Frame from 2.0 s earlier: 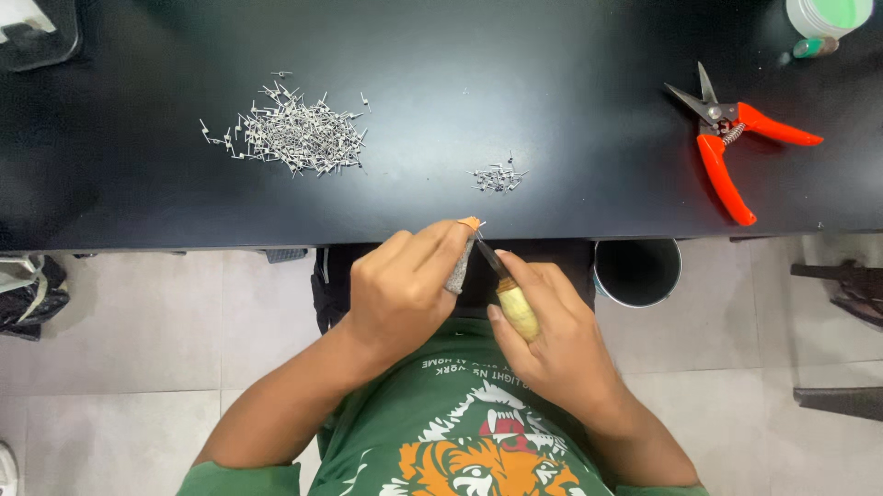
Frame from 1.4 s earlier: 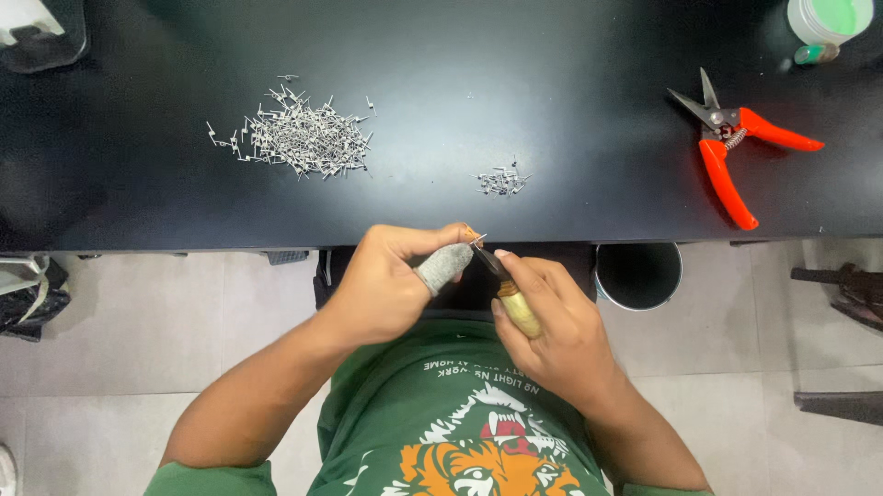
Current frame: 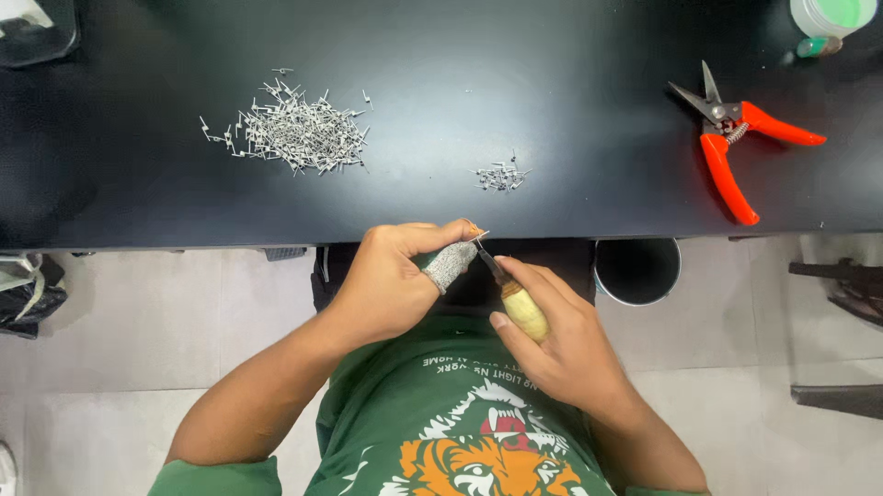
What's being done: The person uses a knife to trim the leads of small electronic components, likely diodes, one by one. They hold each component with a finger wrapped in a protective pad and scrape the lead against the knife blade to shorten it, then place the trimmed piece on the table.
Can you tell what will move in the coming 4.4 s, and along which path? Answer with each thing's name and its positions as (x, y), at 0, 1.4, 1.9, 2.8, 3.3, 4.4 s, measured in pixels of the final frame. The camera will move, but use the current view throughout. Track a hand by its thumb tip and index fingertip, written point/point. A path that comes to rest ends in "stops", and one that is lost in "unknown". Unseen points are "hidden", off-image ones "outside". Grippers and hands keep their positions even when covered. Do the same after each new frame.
knife with pale wooden handle: (512, 291) (524, 291) (513, 295) (541, 325) (545, 349) (560, 147)
small green-handled pliers: (425, 260) hidden hidden hidden hidden (289, 159)
small metal component with leads: (479, 237) (481, 244) hidden hidden (461, 364) hidden
left hand: (444, 263)/(482, 233) (458, 260)/(471, 258) (464, 262)/(463, 251) (465, 334)/(456, 321) (449, 373)/(450, 375) (314, 132)/(292, 105)
right hand: (498, 316)/(500, 260) (507, 312)/(508, 257) (502, 316)/(498, 266) (550, 318)/(530, 297) (550, 333)/(521, 331) (543, 178)/(549, 146)

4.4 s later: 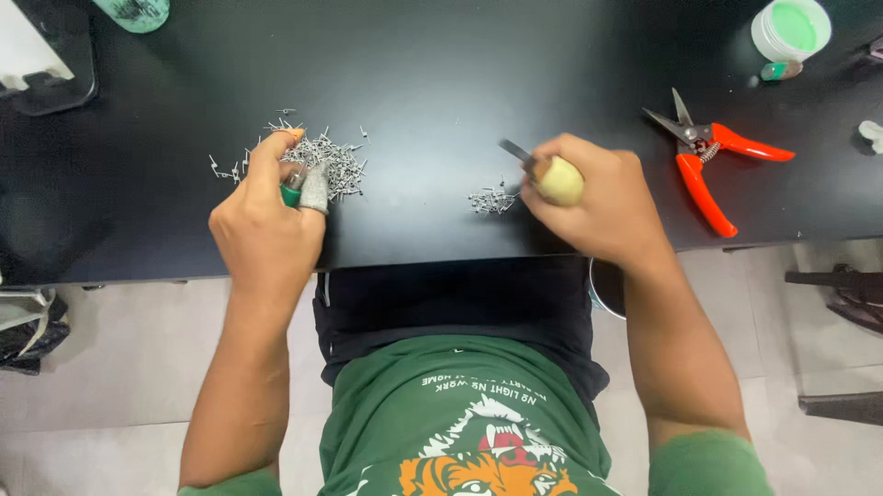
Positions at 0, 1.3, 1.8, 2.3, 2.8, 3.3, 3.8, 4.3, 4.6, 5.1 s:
knife with pale wooden handle: (542, 169) (603, 240) (577, 278) (518, 303) (513, 303) stops
small green-handled pliers: (291, 190) hidden (492, 296) (437, 274) (440, 281) hidden hidden hidden hidden hidden
small metal component with leads: hidden (533, 269) (521, 288) (478, 247) (482, 256) (478, 251) (472, 259) (478, 257) (470, 254) (478, 263)
left hand: (314, 164)/(293, 142) (505, 281)/(525, 271) (499, 299)/(517, 283) (476, 269)/(479, 244) (478, 277)/(487, 250) (436, 274)/(472, 249) (463, 277)/(476, 258) (440, 281)/(473, 255) (431, 292)/(472, 254) (447, 295)/(483, 266)
right hand: (528, 198)/(532, 169) (535, 265)/(559, 235) (513, 289)/(531, 268) (499, 323)/(505, 265) (496, 321)/(500, 270) (501, 323)/(502, 272) (494, 320)/(494, 275) (498, 327)/(500, 278) stops

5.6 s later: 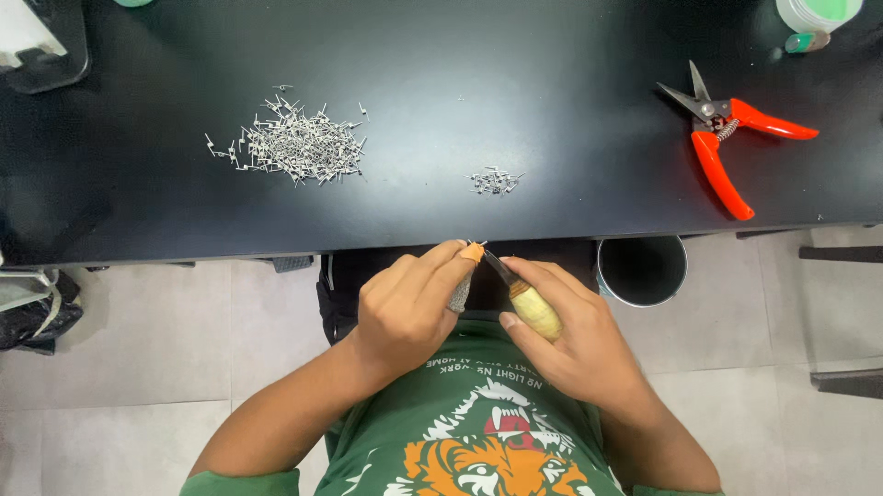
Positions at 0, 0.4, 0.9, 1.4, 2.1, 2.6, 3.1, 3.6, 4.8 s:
knife with pale wooden handle: (521, 292) (517, 295) (508, 293) (514, 296) (503, 301) (504, 301) (510, 297) stops
left hand: (454, 259)/(473, 253) (467, 262)/(460, 235) (462, 247)/(464, 259) (449, 279)/(467, 258) (436, 273)/(464, 249) (460, 273)/(473, 245) (457, 275)/(474, 249) (461, 267)/(464, 255) (466, 264)/(468, 250)
right hand: (507, 315)/(507, 259) (505, 315)/(504, 267) (504, 314)/(498, 259) (500, 321)/(499, 267) (491, 324)/(490, 272) (492, 325)/(489, 272) (502, 321)/(494, 267) (505, 319)/(500, 264) (509, 312)/(502, 262)

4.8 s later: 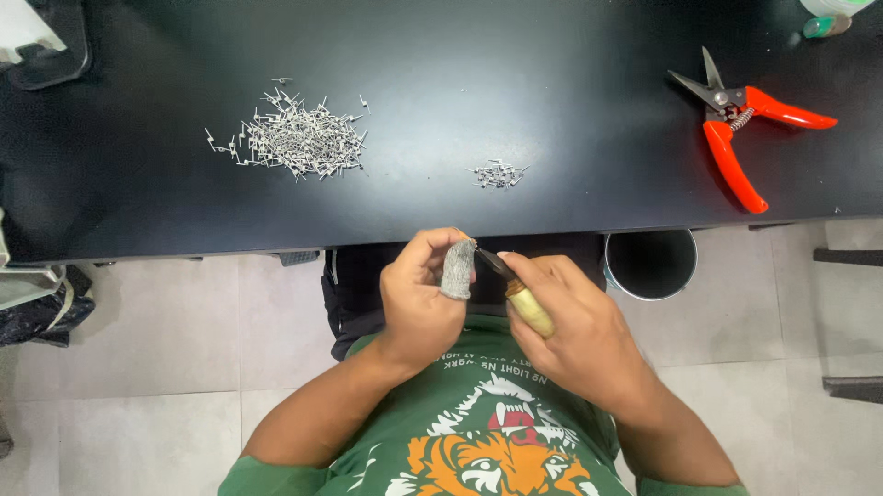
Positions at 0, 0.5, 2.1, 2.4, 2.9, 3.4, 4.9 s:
knife with pale wooden handle: (517, 292) (560, 344) (615, 177) (535, 171) (546, 126) (613, 200) (519, 281)
small green-handled pliers: hidden hidden hidden (280, 160) (409, 228) hidden (440, 258)
small metal component with leads: (473, 242) (463, 343) hidden hidden hidden hidden hidden
small metal component with leads: hidden hidden hidden hidden hidden (528, 230) (485, 231)
left hand: (469, 259)/(471, 245) (454, 343)/(454, 352) (353, 176)/(353, 151) (306, 133)/(288, 106) (440, 220)/(447, 191) (491, 245)/(514, 234) (473, 257)/(488, 224)
right hand: (513, 308)/(505, 258) (542, 328)/(531, 316) (558, 198)/(596, 129) (535, 181)/(527, 157) (513, 164)/(516, 134) (532, 225)/(564, 187) (502, 305)/(507, 250)

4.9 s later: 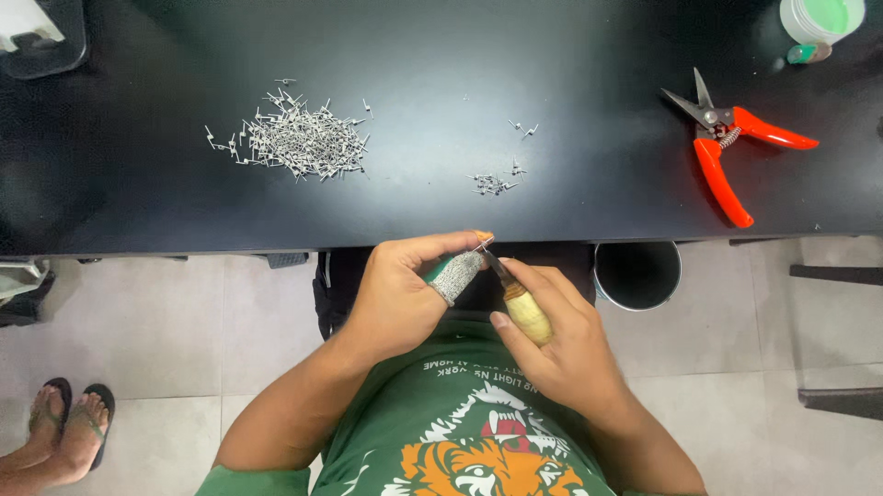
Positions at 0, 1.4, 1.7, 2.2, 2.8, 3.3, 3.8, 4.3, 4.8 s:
small metal component with leads: (484, 244) (476, 244) (480, 242) (478, 243) (477, 250) (479, 239) (471, 248) (472, 241) (463, 254)
left hand: (472, 269)/(488, 237) (461, 258)/(479, 239) (464, 253)/(484, 239) (463, 256)/(482, 235) (470, 263)/(484, 240) (463, 251)/(476, 245) (465, 261)/(462, 235) (463, 250)/(473, 247) (429, 271)/(465, 258)

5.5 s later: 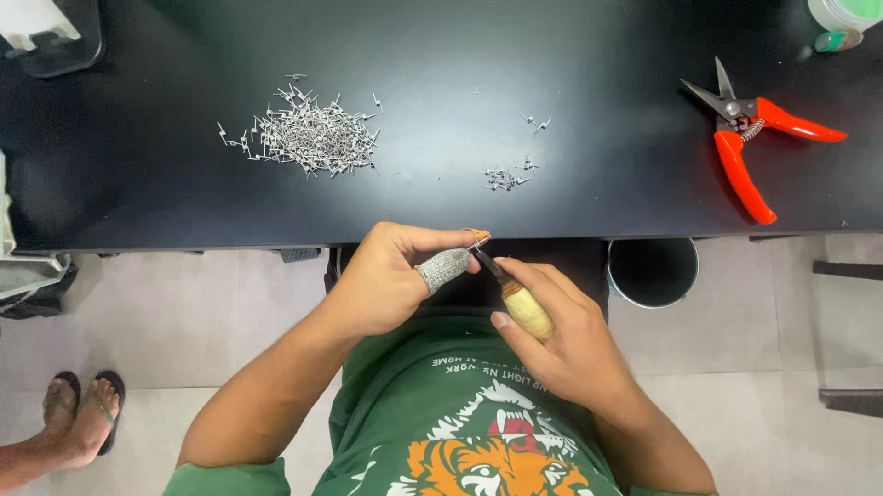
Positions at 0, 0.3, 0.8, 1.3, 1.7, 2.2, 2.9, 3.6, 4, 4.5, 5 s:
knife with pale wooden handle: (513, 291) (516, 297) (516, 296) (523, 291) (530, 291) (529, 292) (522, 292) (545, 351) (542, 352) (532, 353) (563, 285)
small metal component with leads: (480, 244) (483, 242) (483, 242) (484, 237) (486, 235) (485, 242) (480, 241) (467, 362) (466, 355) (472, 356) (481, 257)
left hand: (473, 262)/(483, 257) (446, 267)/(479, 244) (426, 277)/(481, 238) (473, 261)/(485, 236) (469, 250)/(480, 241) (468, 257)/(477, 252) (476, 253)/(480, 245) (457, 369)/(455, 371) (456, 358)/(453, 363) (458, 364)/(458, 363) (476, 251)/(489, 245)
right hand: (500, 315)/(500, 262) (503, 316)/(506, 264) (504, 319)/(505, 265) (508, 317)/(507, 263) (514, 314)/(516, 258) (511, 310)/(513, 256) (517, 311)/(509, 261) (553, 339)/(522, 338) (543, 352)/(518, 333) (550, 355)/(527, 333) (535, 310)/(548, 252)

